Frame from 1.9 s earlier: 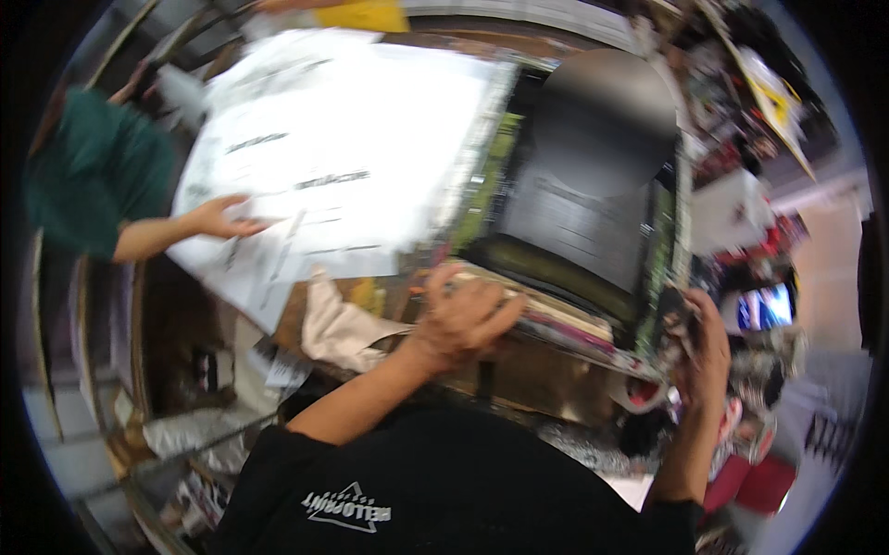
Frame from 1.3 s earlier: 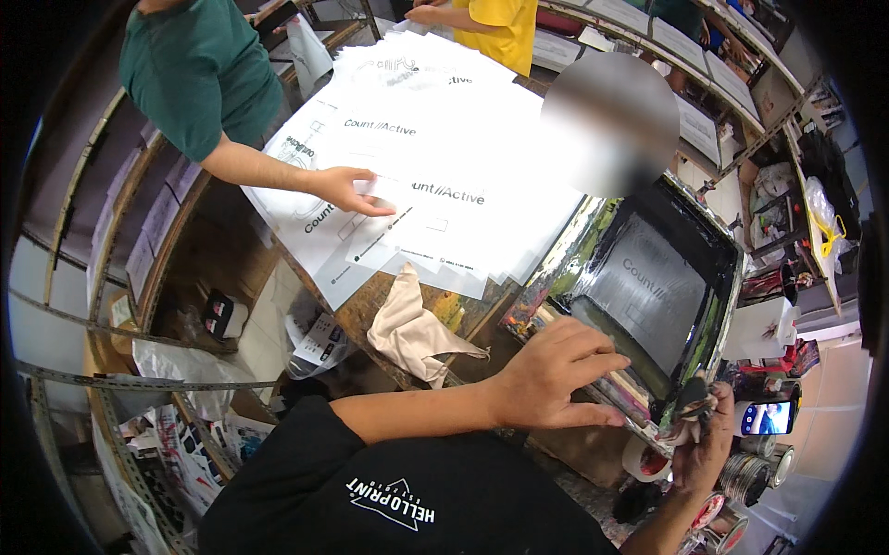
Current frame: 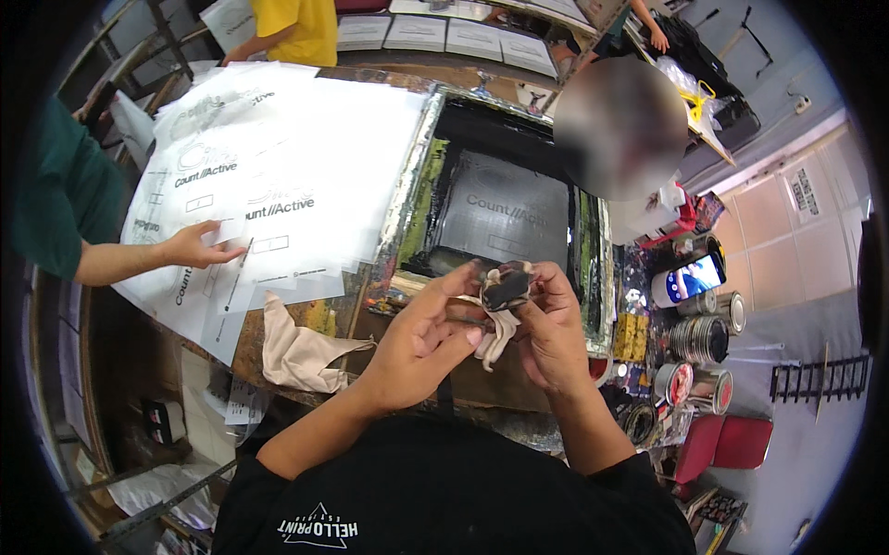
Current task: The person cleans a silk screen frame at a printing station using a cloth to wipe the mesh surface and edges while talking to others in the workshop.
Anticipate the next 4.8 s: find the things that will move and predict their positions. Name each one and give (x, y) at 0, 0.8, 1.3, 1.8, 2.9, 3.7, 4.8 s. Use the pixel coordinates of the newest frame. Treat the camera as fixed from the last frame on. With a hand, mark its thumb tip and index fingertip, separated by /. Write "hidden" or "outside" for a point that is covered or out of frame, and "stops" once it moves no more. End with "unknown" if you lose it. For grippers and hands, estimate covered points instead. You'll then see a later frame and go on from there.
small ink-stained cloth: (501, 305) (476, 352) (488, 274) (470, 283) (477, 275) (582, 402) hidden
silk screen frame: (503, 222) (503, 222) (502, 220) (500, 223) (501, 226) (509, 224) (526, 215)
left hand: (473, 332)/(478, 270) (463, 370)/(455, 342) (465, 349)/(450, 305) (465, 342)/(450, 309) (464, 344)/(449, 309) (462, 336)/(448, 292) (480, 322)/(461, 260)
right hand: (510, 302)/(522, 276) (477, 386)/(486, 334) (507, 279)/(492, 264) (481, 285)/(478, 284) (492, 283)/(490, 285) (599, 409)/(587, 392) (533, 303)/(503, 285)

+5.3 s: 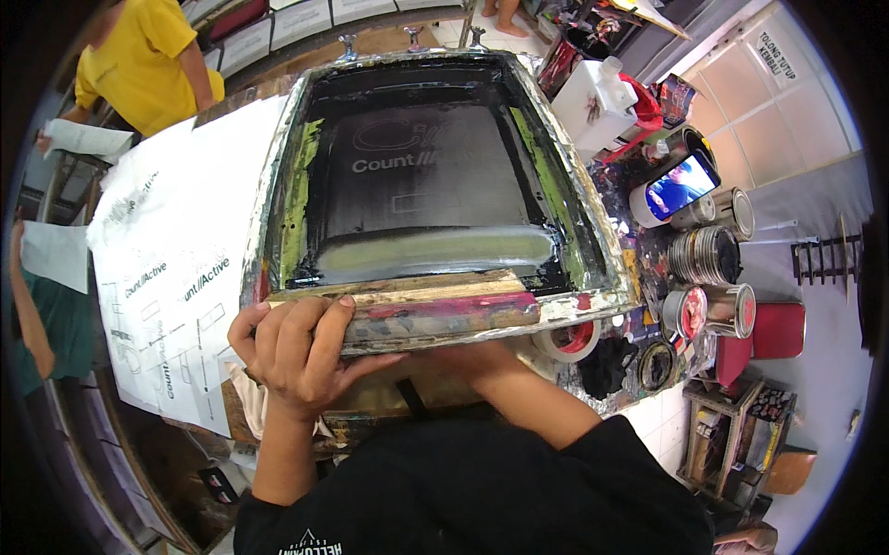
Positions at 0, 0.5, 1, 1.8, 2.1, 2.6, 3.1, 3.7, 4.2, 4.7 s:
small ink-stained cloth: hidden hidden hidden (521, 383) (523, 376) (652, 342) hidden hidden hidden hidden
silk screen frame: (424, 187) (422, 190) (424, 194) (429, 200) (425, 200) (402, 203) (388, 200) (382, 189) (391, 188) (381, 183)
left hand: (398, 350)/(340, 303) (400, 353)/(339, 304) (395, 351)/(340, 304) (404, 346)/(369, 322) (407, 348)/(373, 324) (396, 343)/(391, 333) (408, 347)/(369, 306) (399, 348)/(360, 295) (401, 340)/(361, 287) (403, 340)/(359, 281)
right hand: (448, 286)/(419, 279) (488, 290)/(455, 276) (483, 282)/(449, 273) (538, 396)/(529, 364) (541, 388)/(527, 361) (650, 358)/(656, 348) (593, 268)/(569, 252) (579, 245)/(565, 240) (588, 233)/(577, 233) (591, 234)/(570, 233)

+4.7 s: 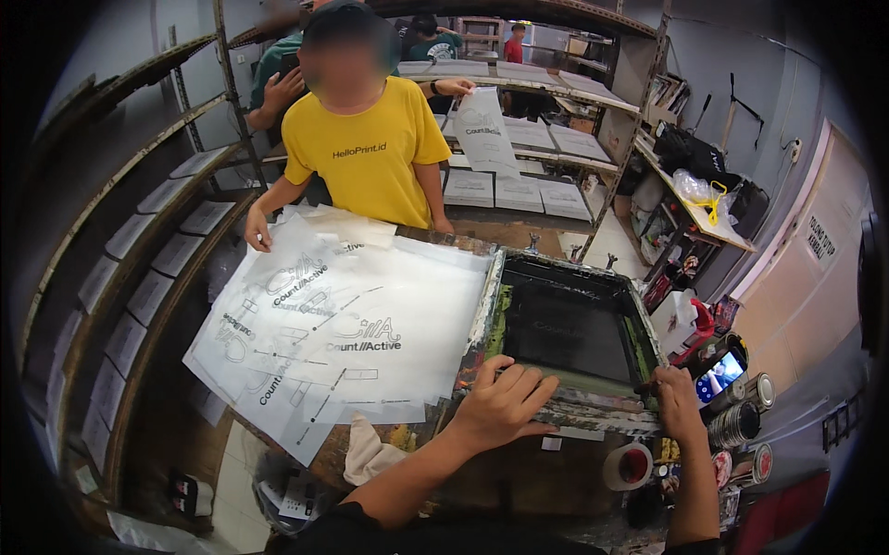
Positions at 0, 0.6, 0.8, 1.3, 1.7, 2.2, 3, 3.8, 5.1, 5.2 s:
right hand: (661, 385)/(648, 390) (637, 371)/(620, 380) (644, 374)/(628, 385) (654, 372)/(647, 386) (637, 370)/(626, 381) (672, 378)/(660, 378) (654, 385)/(648, 387) (640, 386)/(630, 383) (571, 514)/(569, 512) (572, 515)/(567, 512)

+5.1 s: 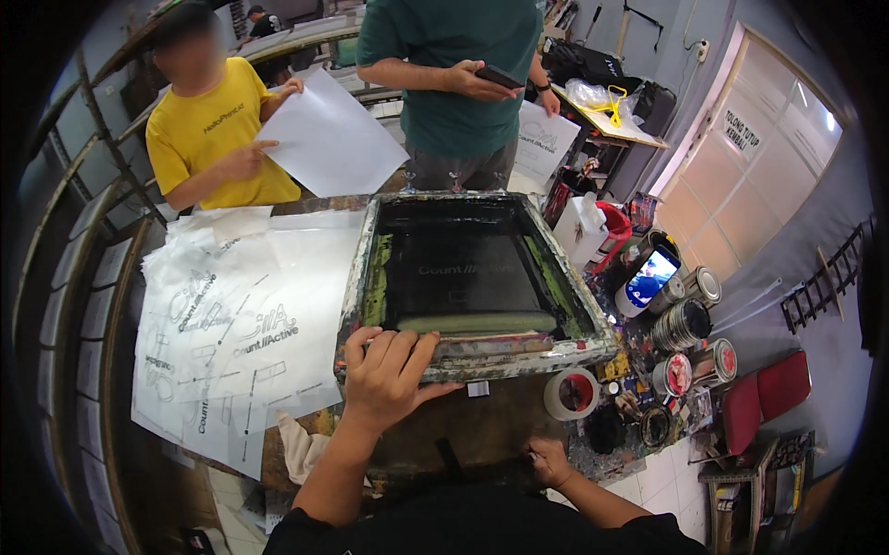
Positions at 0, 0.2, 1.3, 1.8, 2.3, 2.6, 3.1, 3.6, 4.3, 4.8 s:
silk screen frame: (465, 280) (466, 281) (466, 283) (460, 297) stops
white sheet with Count//Active print: (333, 136) (333, 136) (333, 136) (333, 136) (333, 136) (143, 257) (199, 297) (230, 341) (242, 340) (250, 348)
left hand: (457, 381)/(425, 340) (458, 381)/(429, 339) (456, 384)/(432, 344) (453, 407)/(435, 379) (387, 350)/(351, 319) (156, 335)/(140, 352) (219, 363)/(214, 344) (261, 394)/(258, 378) (269, 403)/(269, 388) (278, 403)/(280, 384)

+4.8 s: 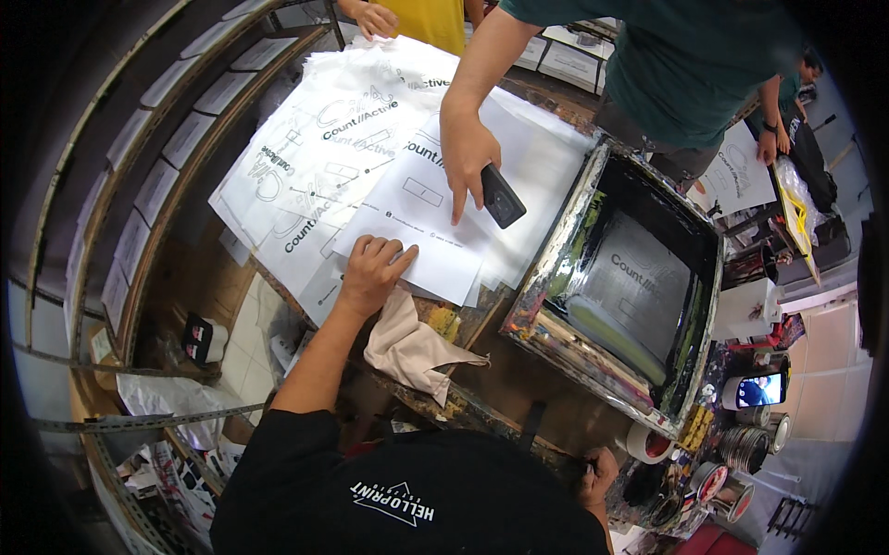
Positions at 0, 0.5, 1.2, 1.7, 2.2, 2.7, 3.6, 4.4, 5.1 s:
white sheet with Count//Active print: (428, 201) (428, 197) (448, 191) (453, 191) (443, 194) (430, 192) (435, 189) (441, 171) (420, 181)
left hand: (397, 266)/(413, 249) (397, 275)/(433, 248) (394, 269)/(429, 245) (386, 262)/(426, 242) (388, 265)/(425, 244) (396, 267)/(430, 247) (376, 270)/(388, 237) (306, 197)/(330, 159) (317, 227)/(319, 189)
right hand: (584, 465)/(588, 461) (581, 464)/(587, 462) (575, 472)/(586, 464) (689, 389)/(675, 382) (662, 369)/(658, 360) (694, 383)/(687, 378) (608, 466)/(597, 461) (566, 461)/(568, 459) (554, 456)/(565, 458)

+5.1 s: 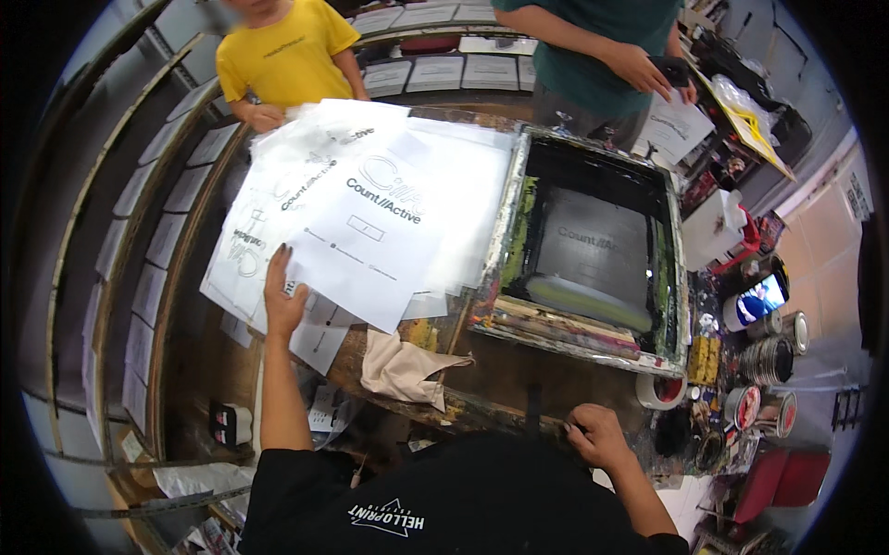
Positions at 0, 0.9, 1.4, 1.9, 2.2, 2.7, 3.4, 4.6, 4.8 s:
left hand: (296, 286)/(289, 253) (286, 254)/(274, 235) (286, 248)/(260, 241) (450, 371)/(448, 363) (492, 403)/(486, 393) (496, 407)/(486, 394) (492, 415)/(479, 400) (501, 410)/(483, 408) (505, 409)/(480, 403)
right hand: (564, 429)/(577, 428) (568, 428)/(579, 425) (584, 438)/(595, 439) (599, 429)/(603, 430) (601, 436)/(605, 431) (600, 441)/(604, 432) (592, 448)/(597, 429) (585, 433)/(597, 428) (584, 427)/(595, 422)

